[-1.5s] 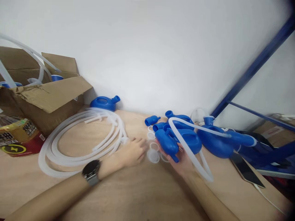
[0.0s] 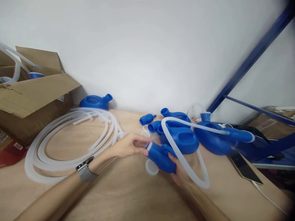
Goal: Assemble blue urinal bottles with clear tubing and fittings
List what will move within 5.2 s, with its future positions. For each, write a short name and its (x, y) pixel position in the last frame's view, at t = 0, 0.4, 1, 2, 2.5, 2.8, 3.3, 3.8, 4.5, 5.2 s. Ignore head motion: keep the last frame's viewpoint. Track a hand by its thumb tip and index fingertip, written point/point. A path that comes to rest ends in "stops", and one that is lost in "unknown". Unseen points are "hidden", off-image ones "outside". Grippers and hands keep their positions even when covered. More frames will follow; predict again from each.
blue funnel cup with handle: hidden (169, 169) (166, 159) (134, 155) stops
blue urinal bottle: (182, 140) (182, 140) (182, 140) (182, 140) (182, 140) (182, 140) (178, 138) (170, 150) (164, 153) (165, 152)
white plastic funnel rim ring: (149, 147) (158, 165) (152, 154) (122, 150) (122, 150) (122, 150) (122, 150) (122, 150) hidden hidden
white plastic bottle neck ring: hidden hidden hidden (161, 152) (162, 147) (156, 140) (146, 129) (152, 128) hidden hidden
left hand: (150, 155)/(157, 142) (163, 181)/(170, 154) (155, 165)/(163, 146) (130, 137)/(132, 137) (157, 164)/(163, 148) (156, 159)/(162, 151) (146, 135)/(149, 124) (151, 133)/(154, 125) (155, 117)/(157, 133) (165, 142)/(163, 142)

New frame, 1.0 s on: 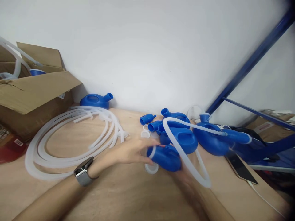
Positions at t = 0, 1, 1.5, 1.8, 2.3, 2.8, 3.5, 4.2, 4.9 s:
blue funnel cup with handle: (165, 158) (135, 154) stops
blue urinal bottle: (181, 140) (181, 140) (181, 140) (181, 140) (177, 138) (169, 150) (163, 152) (164, 151) (168, 150)
white plastic funnel rim ring: (153, 152) (123, 148) (123, 148) (123, 148) (123, 148) (123, 148) hidden hidden hidden
white plastic bottle neck ring: hidden (160, 152) (161, 147) (156, 140) (146, 129) (153, 128) hidden hidden (150, 128)
left hand: (155, 164)/(163, 145) (130, 136)/(132, 136) (157, 163)/(162, 148) (156, 158)/(162, 151) (146, 134)/(149, 124) (152, 133)/(155, 124) (156, 117)/(157, 132) (165, 142)/(163, 142) (138, 155)/(137, 138)
right hand: (169, 144)/(162, 145) (160, 156)/(157, 154) (166, 144)/(163, 146) (161, 150)/(157, 150) (176, 140)/(183, 129) (173, 144)/(173, 134) (171, 144)/(168, 138) (171, 145)/(167, 140) (176, 142)/(174, 135)

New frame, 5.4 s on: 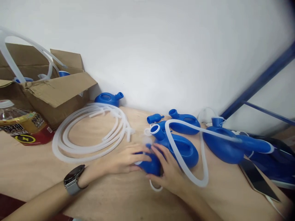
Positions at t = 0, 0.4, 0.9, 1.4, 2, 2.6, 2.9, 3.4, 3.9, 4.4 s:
blue funnel cup with handle: (150, 163) (162, 158) (162, 156) (155, 147) (143, 148) (144, 138) (148, 142) stops
blue urinal bottle: (179, 150) (179, 150) (179, 150) (179, 150) (179, 150) (179, 150) (174, 148) (170, 149) stops
white plastic funnel rim ring: (138, 160) (159, 143) (156, 141) (149, 134) (139, 139) hidden hidden hidden hidden hidden
white plastic ring: (156, 184) (159, 189) stops
clear tube with white cap fitting: (91, 134) (91, 134) (89, 134) (87, 135) (90, 136) (95, 136) (96, 136) stops
left hand: (143, 170)/(153, 160) (142, 149)/(146, 138) (128, 126)/(123, 112) (136, 116)/(134, 117) (146, 115)/(146, 112) (151, 117)/(150, 114) (155, 122)/(156, 119) (157, 131)/(158, 124) (155, 132)/(159, 124) (158, 132)/(159, 122)
right hand: (147, 174)/(150, 148) (163, 160)/(163, 146) (164, 155)/(161, 144) (160, 140)/(148, 142) (149, 147)/(145, 141) (151, 152)/(146, 145) (174, 142)/(175, 131) (175, 139)/(173, 132) stops

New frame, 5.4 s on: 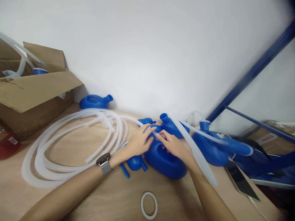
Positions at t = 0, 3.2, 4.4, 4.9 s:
blue urinal bottle: (165, 158) (178, 158) hidden (170, 160)
clear tube with white cap fitting: (75, 150) (75, 136) (93, 133) (86, 145)
coil of clear tubing: (74, 143) (74, 129) (85, 117) (81, 137)
left hand: (152, 137)/(156, 128) (111, 140)/(112, 139) (121, 90)/(113, 94) (124, 136)/(125, 131)
right hand: (157, 134)/(157, 139) (168, 132)/(167, 135) unknown

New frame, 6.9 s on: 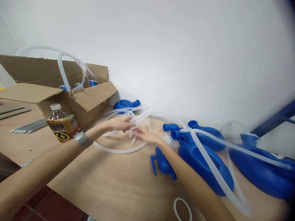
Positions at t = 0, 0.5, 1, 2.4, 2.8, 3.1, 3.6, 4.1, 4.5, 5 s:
clear tube with white cap fitting: (122, 135) (125, 141) (124, 143) (120, 147) (128, 134) (134, 129) (137, 131) (138, 119) stops
coil of clear tubing: (124, 119) (125, 104) (117, 98) (126, 125) (121, 109) (119, 106) (117, 106) (114, 102) (107, 95) (113, 101)
left hand: (139, 126)/(135, 127) (131, 98)/(129, 92) (116, 81)/(118, 78) (143, 143)/(145, 132) (133, 115)/(133, 110) (119, 108)/(120, 104) (118, 110)/(119, 106) (115, 104)/(115, 99) (112, 95)/(111, 88) (113, 102)/(115, 98)
right hand: (132, 132)/(130, 131) (132, 168)/(126, 157) (140, 136)/(140, 130) (143, 124)/(145, 121) (148, 116)/(149, 113) (153, 115)/(155, 113) (158, 113)/(155, 103) (161, 114)/(164, 112) (166, 113)/(168, 108) (161, 99)/(167, 91)

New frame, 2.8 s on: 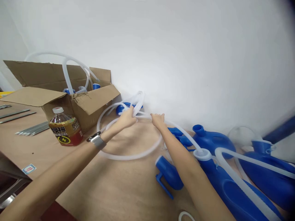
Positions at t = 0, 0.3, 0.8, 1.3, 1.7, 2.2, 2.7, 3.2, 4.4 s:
clear tube with white cap fitting: (130, 138) (136, 132) (139, 134) (139, 122) (137, 122) (138, 121) (133, 128) (126, 138) (131, 139)
coil of clear tubing: (123, 113) (121, 110) (118, 110) (115, 106) (109, 99) (114, 104) (118, 104) (122, 106) (126, 107)
left hand: (134, 119)/(135, 114) (120, 112)/(122, 108) (120, 114)/(121, 110) (116, 108)/(117, 103) (113, 98)/(112, 92) (114, 106)/(117, 102) (118, 103)/(120, 102) (125, 108)/(124, 107) (117, 103)/(118, 97)
right hand: (150, 119)/(151, 117) (155, 119)/(158, 116) (160, 117)/(157, 106) (164, 117)/(167, 115) (168, 116)/(171, 112) (164, 102)/(170, 94) (165, 88)/(167, 89) (179, 94)/(178, 90) (214, 97)/(212, 91)

